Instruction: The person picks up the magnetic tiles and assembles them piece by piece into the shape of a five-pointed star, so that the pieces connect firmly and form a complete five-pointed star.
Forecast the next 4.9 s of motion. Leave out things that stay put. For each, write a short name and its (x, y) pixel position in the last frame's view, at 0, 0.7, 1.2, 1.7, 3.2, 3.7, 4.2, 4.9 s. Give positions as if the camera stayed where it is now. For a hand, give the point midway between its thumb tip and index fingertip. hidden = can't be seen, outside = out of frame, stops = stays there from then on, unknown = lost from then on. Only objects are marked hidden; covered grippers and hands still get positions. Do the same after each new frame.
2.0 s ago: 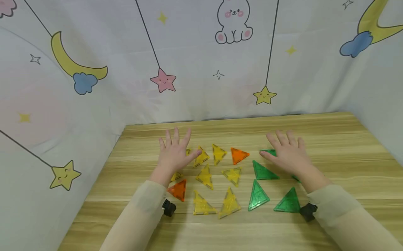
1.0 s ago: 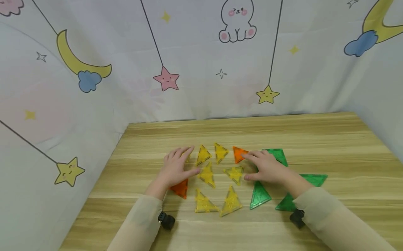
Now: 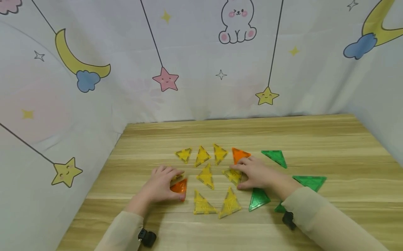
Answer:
orange triangle tile: (180, 188) (180, 189) (180, 190) (180, 189) (180, 189) (180, 190) (177, 192) (164, 197)
small yellow equilateral triangle tile: (233, 175) (234, 175) (235, 176) (235, 176) (235, 177) (228, 176) (202, 184) (180, 196)
left hand: (182, 182) (183, 188) (183, 189) (183, 189) (183, 189) (183, 190) (180, 191) (167, 196)
right hand: (228, 176) (229, 175) (232, 177) (227, 177) (224, 177) (219, 174) (195, 183) (173, 195)

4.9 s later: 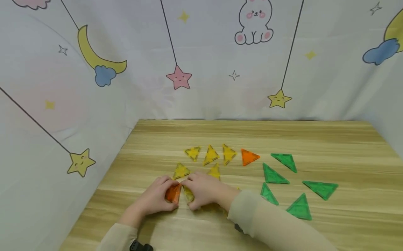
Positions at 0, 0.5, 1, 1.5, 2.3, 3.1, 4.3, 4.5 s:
right hand: (182, 192) (183, 192) (192, 188) (202, 193) (207, 193) (235, 161) stops

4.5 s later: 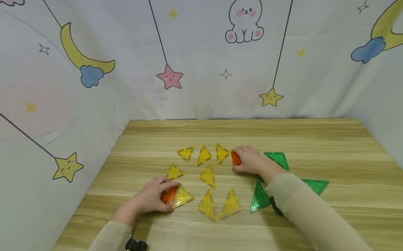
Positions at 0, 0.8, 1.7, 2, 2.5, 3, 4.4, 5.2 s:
orange triangle tile: (169, 196) hidden (169, 196) (167, 197) (162, 194) stops
small yellow equilateral triangle tile: (183, 197) hidden (183, 197) (180, 195) (175, 191) (173, 189) stops
orange triangle tile: (236, 158) (235, 161) (221, 166) (202, 180) (191, 192) (187, 193) stops
yellow right triangle tile: (208, 176) (208, 176) (208, 176) (208, 176) (208, 176) (208, 176) (213, 175) (224, 177)
right hand: (229, 158) (228, 161) (214, 166) (196, 179) (185, 191) (182, 190) (200, 183) (213, 180)

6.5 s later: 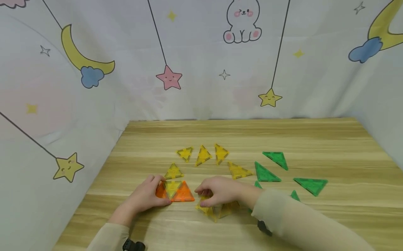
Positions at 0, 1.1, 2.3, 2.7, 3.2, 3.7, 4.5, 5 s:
orange triangle tile: (161, 192) (165, 193) (178, 188) (179, 188) (181, 184) stops
small yellow equilateral triangle tile: (173, 188) (177, 191) (189, 193) (190, 193) stops
orange triangle tile: (184, 193) (187, 201) (196, 207) (197, 206) (196, 204) (196, 205) stops
yellow right triangle tile: (207, 208) (217, 173) (217, 173) (217, 173) hidden hidden hidden hidden
small yellow equilateral triangle tile: (174, 172) (174, 172) (170, 174) (166, 176) (160, 184) (165, 192) (171, 190) (171, 190)
left hand: (167, 190) (171, 193) (163, 180) (159, 178) (153, 187) (159, 193) (170, 170) (177, 157)
right hand: (195, 197) (189, 184) (188, 192) stops

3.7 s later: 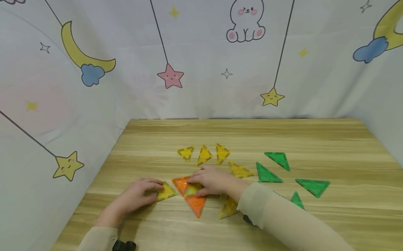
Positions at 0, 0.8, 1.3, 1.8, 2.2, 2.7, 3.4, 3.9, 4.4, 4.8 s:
small yellow equilateral triangle tile: (186, 153) (186, 153) (187, 153) (184, 155) (173, 159) (166, 162) (154, 176) (153, 185) (150, 198) (148, 203)
left hand: (159, 192) (171, 169) (178, 157) (178, 158) (166, 162) (165, 160) (155, 173) (152, 183) (150, 197) (149, 203)

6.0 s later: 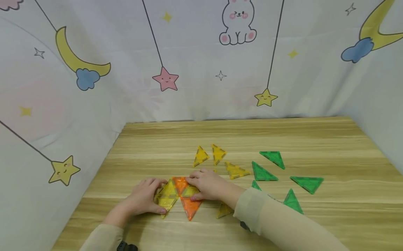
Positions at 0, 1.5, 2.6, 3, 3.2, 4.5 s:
orange triangle tile: (180, 184) (180, 184) (173, 183) (168, 183) (167, 183) (175, 181)
small yellow equilateral triangle tile: (190, 191) (190, 191) (182, 190) (177, 190) (176, 190) (180, 188)
orange triangle tile: (191, 206) (190, 207) (180, 205) (175, 205) (174, 205) (178, 205)
small yellow equilateral triangle tile: (169, 190) (169, 190) (161, 188) (156, 188) (155, 189) hidden
small yellow equilateral triangle tile: (166, 204) (167, 204) (159, 201) (154, 201) (153, 201) hidden
left hand: (166, 195) (171, 192) (163, 190) (158, 190) (157, 190) (199, 155)
right hand: (184, 187) (184, 188) (180, 190) (175, 190) (174, 190) (213, 156)

